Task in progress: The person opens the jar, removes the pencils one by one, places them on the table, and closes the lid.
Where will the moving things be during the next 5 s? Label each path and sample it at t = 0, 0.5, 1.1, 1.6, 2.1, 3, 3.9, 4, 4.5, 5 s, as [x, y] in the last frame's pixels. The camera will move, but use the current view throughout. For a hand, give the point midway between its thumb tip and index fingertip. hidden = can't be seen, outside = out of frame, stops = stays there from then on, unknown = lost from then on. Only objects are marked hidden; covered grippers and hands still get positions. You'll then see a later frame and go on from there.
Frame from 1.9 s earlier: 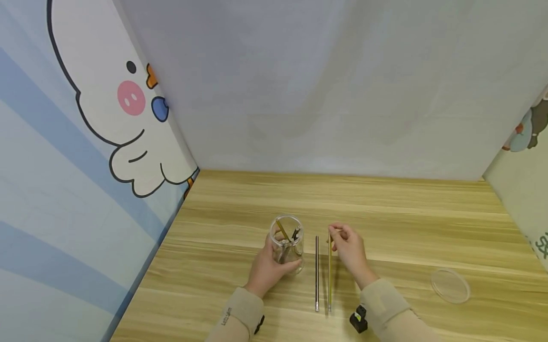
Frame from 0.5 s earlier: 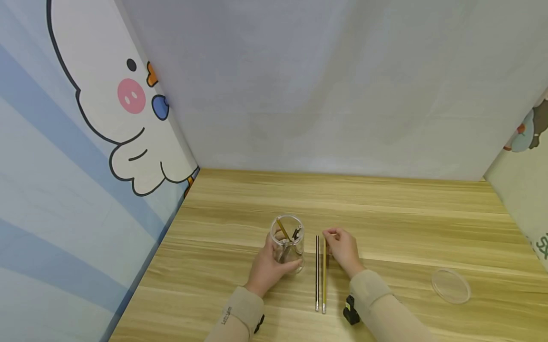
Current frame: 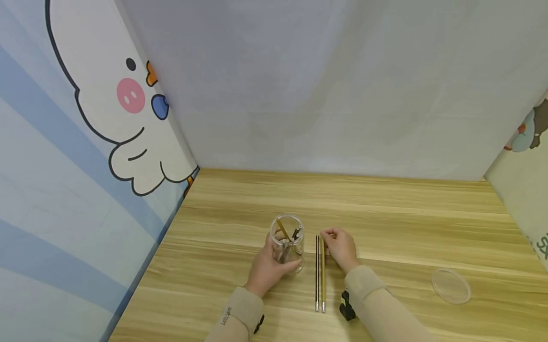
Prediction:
right hand: [316, 229] [316, 231] [316, 231] [317, 230] [317, 229] [311, 219] [282, 215] [281, 215] [275, 218] [272, 222]

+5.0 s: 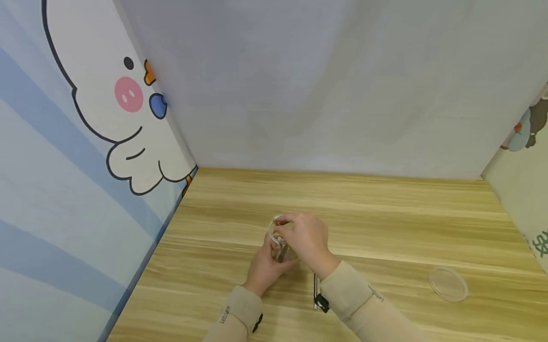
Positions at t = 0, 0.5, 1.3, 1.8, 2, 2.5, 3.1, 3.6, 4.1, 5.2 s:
yellow pencil: hidden hidden [291, 230] [293, 225] [297, 220] [309, 213] [329, 210] [339, 210] [343, 227] [339, 257]
right hand: [271, 221] [273, 220] [286, 211] [301, 205] [309, 203] [328, 197] [351, 190] [366, 190] [360, 196] [333, 217]

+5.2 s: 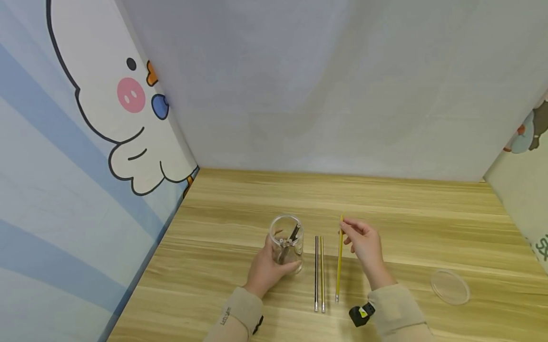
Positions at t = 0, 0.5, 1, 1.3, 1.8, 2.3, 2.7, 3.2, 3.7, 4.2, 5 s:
yellow pencil: [340, 258] [333, 269] [330, 271] [328, 272] [329, 273] [330, 273] [330, 273] [328, 274] [329, 280] stops
right hand: [334, 218] [327, 228] [323, 233] [322, 235] [322, 237] [322, 237] [322, 238] [322, 237] [320, 232] [314, 222] [298, 219]

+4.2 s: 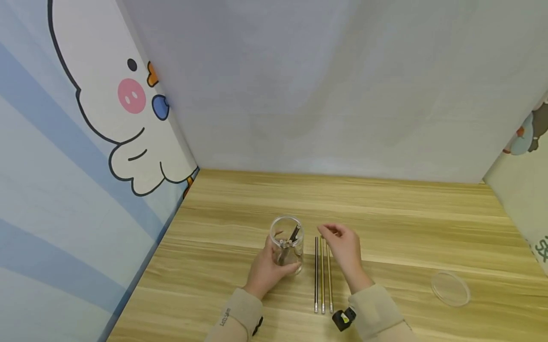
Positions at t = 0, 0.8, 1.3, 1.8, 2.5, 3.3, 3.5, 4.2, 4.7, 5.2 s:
dark purple pencil: hidden hidden hidden hidden hidden hidden hidden [288, 238] [293, 229] [308, 217]
right hand: [314, 223] [298, 220] [292, 223] [290, 222] [293, 222] [289, 224] [286, 227] [282, 225] [294, 208] [318, 190]

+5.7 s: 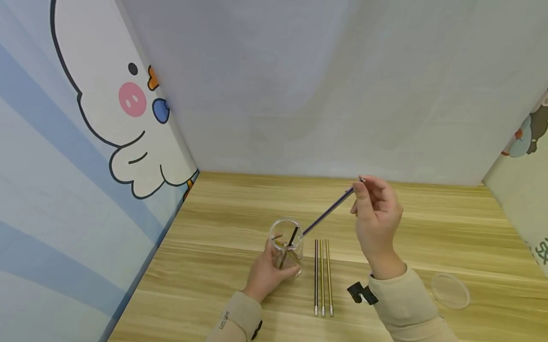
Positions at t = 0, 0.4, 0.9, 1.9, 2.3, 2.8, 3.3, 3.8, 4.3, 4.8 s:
dark purple pencil: [330, 210] [344, 218] [344, 242] [341, 268] [339, 274] [338, 275] [337, 276] [335, 277] stops
right hand: [347, 180] [351, 179] [341, 198] [332, 224] [328, 229] [328, 230] [327, 234] stops

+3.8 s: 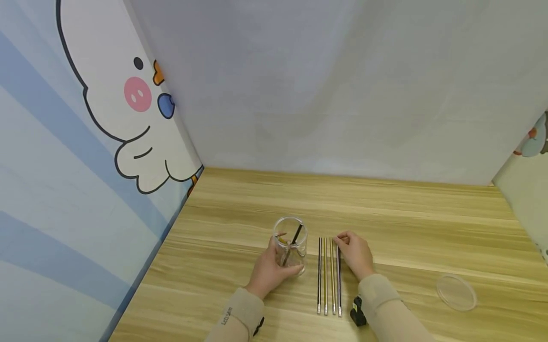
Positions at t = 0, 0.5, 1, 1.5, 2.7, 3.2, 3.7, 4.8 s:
right hand: [329, 234] [329, 234] [328, 234] [330, 235] [329, 240] [329, 240] [327, 232] [303, 215]

